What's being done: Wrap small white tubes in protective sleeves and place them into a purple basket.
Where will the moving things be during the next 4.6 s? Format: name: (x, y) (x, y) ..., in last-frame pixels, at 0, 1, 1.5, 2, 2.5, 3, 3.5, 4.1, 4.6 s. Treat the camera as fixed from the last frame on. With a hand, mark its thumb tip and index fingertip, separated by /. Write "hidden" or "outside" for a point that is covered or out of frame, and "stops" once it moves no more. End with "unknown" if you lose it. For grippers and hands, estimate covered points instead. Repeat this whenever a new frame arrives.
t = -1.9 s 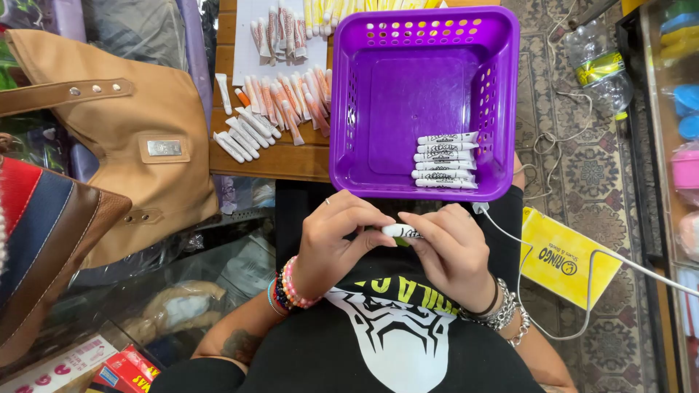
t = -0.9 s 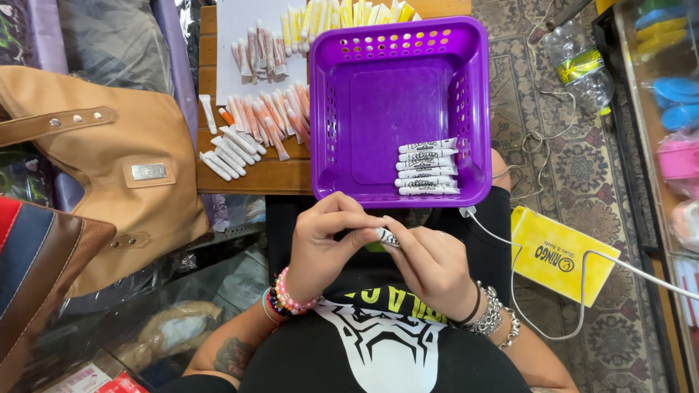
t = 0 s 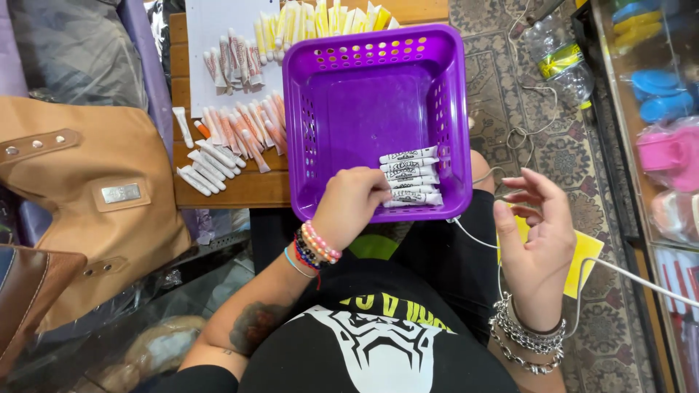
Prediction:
small white tube: (183, 127) (183, 127) (177, 116) (372, 225) (411, 224) (416, 175) (408, 182) stops
small white tube: (193, 181) (193, 181) (193, 181) (193, 181) (193, 181) (193, 181) (193, 181) (188, 171) (321, 227)
left hand: (389, 195)/(385, 197) (187, 146)/(185, 152) (188, 119)/(187, 109) (350, 226)/(348, 211) (384, 230)/(379, 220) (396, 182)/(393, 176) (296, 169)/(294, 163) (204, 181)/(202, 191) (302, 233)/(297, 220)
right hand: (504, 202)/(525, 172) (448, 186)/(471, 164) (463, 195)/(470, 190) (404, 242)/(412, 218) (440, 225)/(442, 214) (466, 184)/(465, 175) (464, 187)/(455, 182) (445, 187)/(442, 183) (358, 243)/(364, 205)

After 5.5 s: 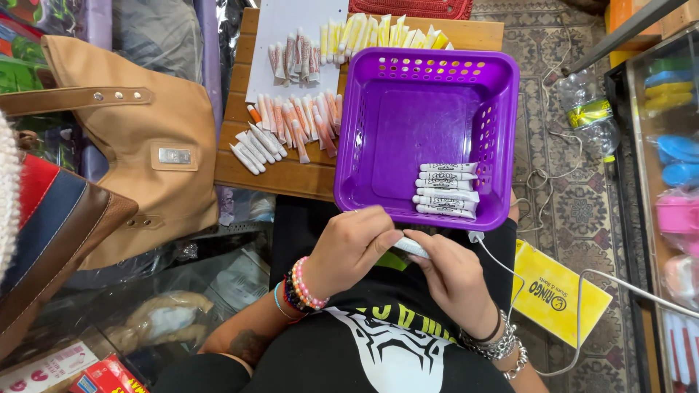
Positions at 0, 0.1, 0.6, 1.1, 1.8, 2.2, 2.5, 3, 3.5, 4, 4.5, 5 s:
small white tube: (411, 247) (414, 245) (425, 252) (438, 274) (440, 285) (419, 270) (427, 258) (457, 247) (467, 249) (453, 227) (453, 239) (466, 232)
left hand: (397, 233)/(386, 242) (400, 240)/(404, 221) (386, 236)/(391, 237) (421, 276)/(429, 261) (425, 290)/(434, 273) (419, 278)/(422, 261) (420, 258)/(416, 243) (451, 227)/(436, 242) (459, 233)/(466, 235) (433, 209)/(439, 210) (435, 224)/(444, 222) (438, 225)/(445, 221)
right hand: (417, 256)/(409, 234) (418, 257)/(408, 236) (424, 256)/(415, 241) (420, 274)/(411, 271) (427, 287)/(416, 287) (417, 274)/(408, 268) (438, 264)/(438, 242) (480, 264)/(474, 249) (464, 261)/(467, 233) (474, 250)/(483, 227) (473, 262)/(470, 235) (493, 234)/(465, 219)

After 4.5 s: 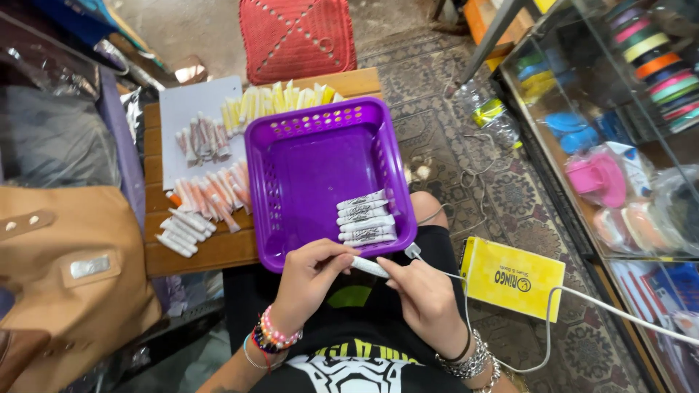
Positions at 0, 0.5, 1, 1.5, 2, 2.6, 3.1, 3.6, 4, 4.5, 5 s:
small white tube: (369, 266) (378, 256) (361, 214) (360, 221) stops
small white tube: (174, 246) (174, 246) (174, 246) (174, 246) (165, 241) (321, 277) (362, 277) (368, 268) (372, 268) (393, 264) (392, 275)
left hand: (352, 257)/(360, 253) (350, 258)/(353, 253) (349, 221)/(342, 218) (166, 233)/(160, 238) (178, 245)/(175, 260) (286, 275)/(307, 267) (351, 270)/(353, 264) (365, 267)/(360, 252) (358, 264)/(366, 258) (341, 261)/(343, 257) (361, 275)/(362, 265)
right hand: (391, 282)/(381, 258) (404, 250)/(379, 243) (417, 250)/(407, 254) (389, 251)/(379, 255) (362, 257)/(354, 261) (326, 284)/(314, 273) (369, 287)/(353, 282) (372, 275)/(361, 261) (373, 272)/(369, 259) (391, 265)/(389, 251) (383, 275)/(384, 258)

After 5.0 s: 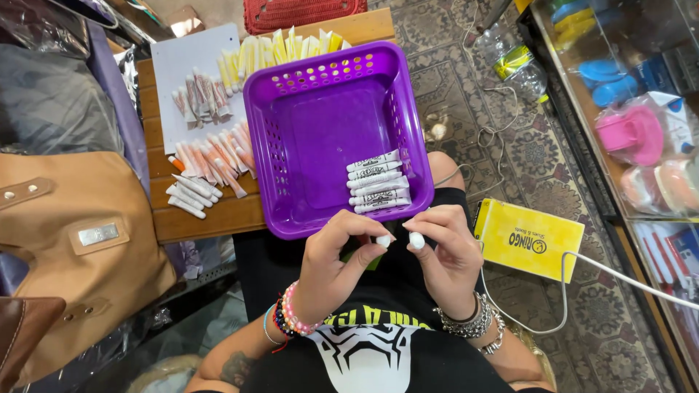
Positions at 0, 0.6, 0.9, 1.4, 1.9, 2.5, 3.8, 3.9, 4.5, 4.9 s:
small white tube: (416, 241) (398, 243) (396, 243) (398, 245) (404, 245) (398, 246) (378, 193) (376, 184) stops
left hand: (385, 242)/(385, 231) (387, 243)/(388, 234) (382, 241)/(381, 232) (380, 235)/(387, 229) (385, 230)/(392, 225) (384, 230)/(391, 222) (353, 196)/(353, 189) (349, 188)/(348, 184) (345, 176)/(362, 164) (347, 183)/(371, 167)
right hand: (408, 242)/(408, 224) (396, 246)/(398, 228) (402, 248)/(403, 225) (393, 252)/(387, 230) (395, 244)/(392, 245) (405, 233)/(384, 239) (454, 220)/(424, 230) (467, 213)/(437, 229) (445, 216)/(436, 233) (427, 218)/(420, 233)

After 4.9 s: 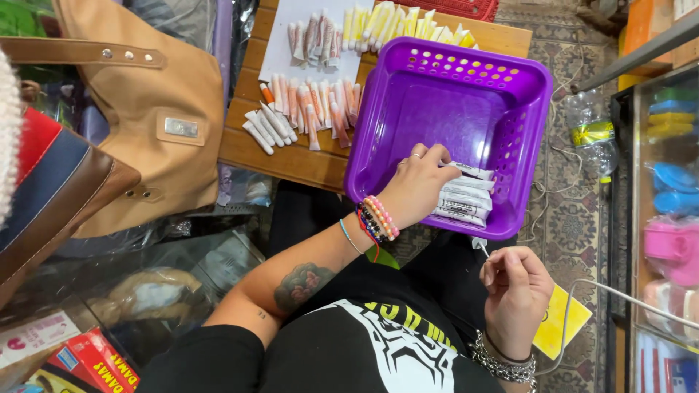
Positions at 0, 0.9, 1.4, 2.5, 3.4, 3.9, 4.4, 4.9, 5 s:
small white tube: (258, 138) (258, 138) (258, 134) (457, 258) (472, 256) (490, 252) (493, 264) (483, 265) (482, 265)
left hand: (425, 185)/(454, 179) (381, 166)/(382, 160) (266, 141)/(256, 156) (441, 238)/(471, 241) (469, 253)/(484, 252) (456, 222)/(464, 217) (473, 252)/(475, 245) (473, 258)/(473, 245) (474, 258)/(474, 246)
right hand: (509, 252)/(494, 263) (506, 242)/(498, 246) (482, 232)/(473, 236) (453, 266)/(438, 244) (490, 266)/(469, 257) (494, 254)/(493, 245) (502, 260)/(495, 255) (486, 261)/(486, 252) (485, 261)/(485, 253)

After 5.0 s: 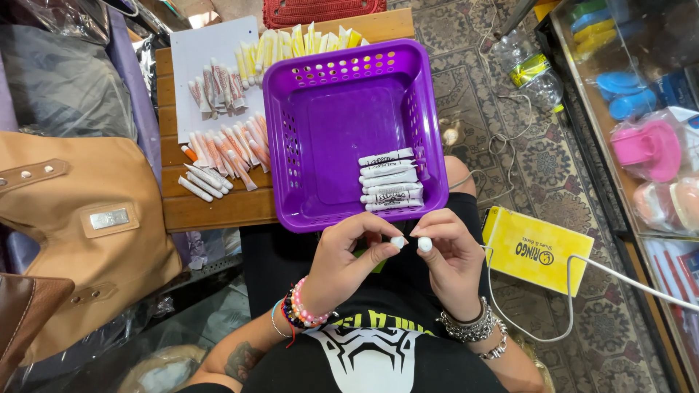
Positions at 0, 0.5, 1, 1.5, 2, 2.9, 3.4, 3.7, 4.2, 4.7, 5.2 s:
small white tube: (425, 245) (421, 244) (407, 242) (415, 251) (410, 249) (393, 200) stops
small white tube: (196, 189) (196, 189) (196, 189) (196, 189) (196, 189) (196, 189) (196, 189) (187, 185) (294, 207) (397, 269) (404, 254)
left hand: (402, 245)/(400, 233) (401, 245)/(400, 234) (396, 240)/(394, 232) (402, 248)/(406, 241) (400, 241)/(395, 241) (363, 189)/(345, 187) (196, 190)/(190, 206) (210, 184)/(203, 201) (279, 217)/(274, 200) (381, 256)/(390, 254) (355, 232)/(355, 254)
right hand: (416, 243)/(416, 234) (414, 243)/(413, 233) (403, 244)/(411, 230) (416, 260)/(412, 243) (403, 257)/(402, 236) (452, 212)/(457, 200) (408, 212)/(436, 177) (425, 206)/(429, 199) (389, 243)/(385, 232) (395, 271)/(385, 283) (402, 254)/(399, 242)

